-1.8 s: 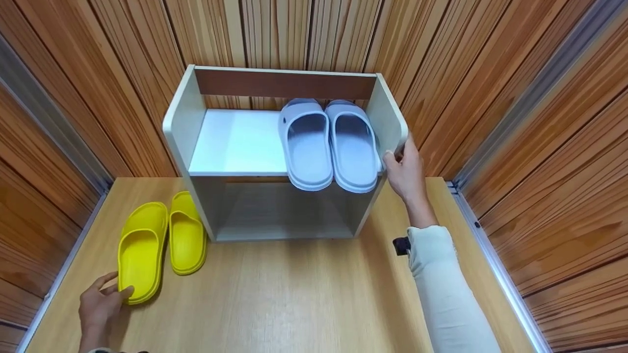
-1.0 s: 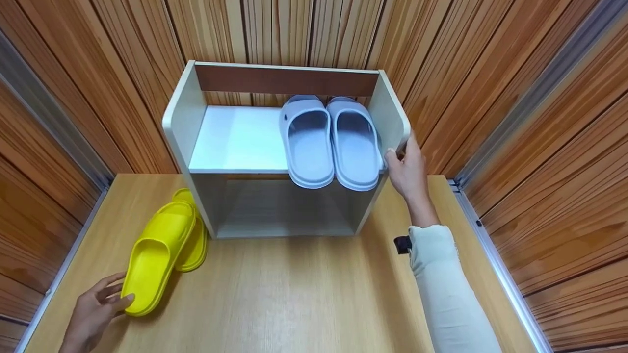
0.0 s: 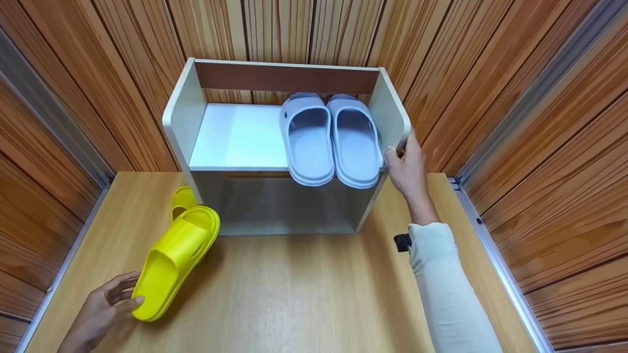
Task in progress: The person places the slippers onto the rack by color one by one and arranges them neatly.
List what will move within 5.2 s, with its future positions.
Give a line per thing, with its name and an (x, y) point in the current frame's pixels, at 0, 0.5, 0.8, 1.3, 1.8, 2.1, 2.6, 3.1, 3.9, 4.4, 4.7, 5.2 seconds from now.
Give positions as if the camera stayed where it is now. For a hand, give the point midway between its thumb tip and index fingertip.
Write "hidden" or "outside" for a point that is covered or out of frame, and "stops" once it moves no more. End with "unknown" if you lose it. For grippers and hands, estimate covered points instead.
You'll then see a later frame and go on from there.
yellow slipper: (176, 261) (195, 255) (205, 250) (220, 237) (227, 227) (230, 221) (234, 214) stops
left hand: (149, 286) (166, 278) (176, 272) (194, 259) (202, 251) (208, 245) (216, 238) (222, 238) (227, 237) (226, 240) (226, 239) (223, 235)

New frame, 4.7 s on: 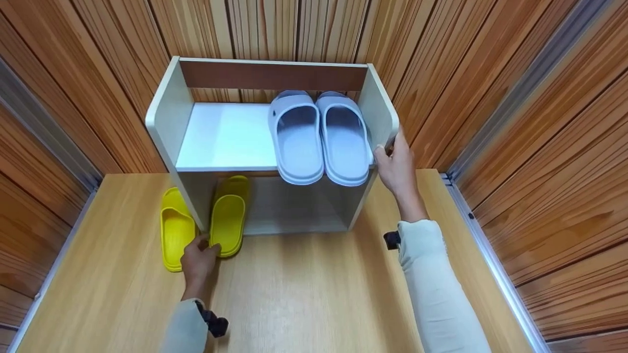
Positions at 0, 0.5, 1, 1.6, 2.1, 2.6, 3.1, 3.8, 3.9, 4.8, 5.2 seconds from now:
yellow slipper: (177, 228) (177, 228) (177, 228) (177, 228) (177, 229) (179, 230) (171, 237) (136, 234) (131, 236) (145, 241) (151, 244)
left hand: (217, 240) (214, 236) (189, 238) (175, 245) (178, 256) (168, 259) (155, 271) (108, 277) (103, 279) (110, 280) (114, 283)

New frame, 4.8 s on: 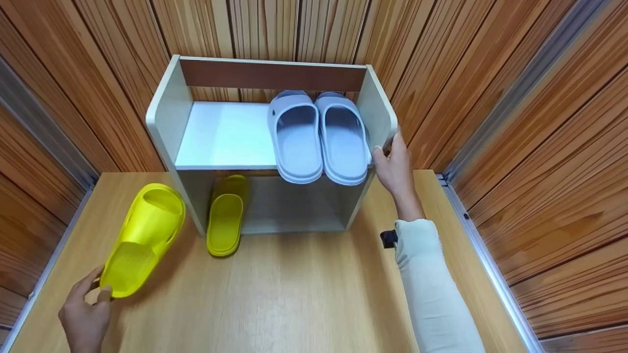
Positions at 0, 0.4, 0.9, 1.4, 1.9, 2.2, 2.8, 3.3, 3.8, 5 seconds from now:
yellow slipper: (144, 239) (149, 242) (166, 243) (182, 237) (200, 230) (212, 226) (229, 217) (243, 212) (245, 209) (258, 206)
left hand: (108, 279) (111, 281) (128, 277) (147, 269) (166, 262) (178, 258) (201, 249) (223, 242) (228, 238) (244, 233)

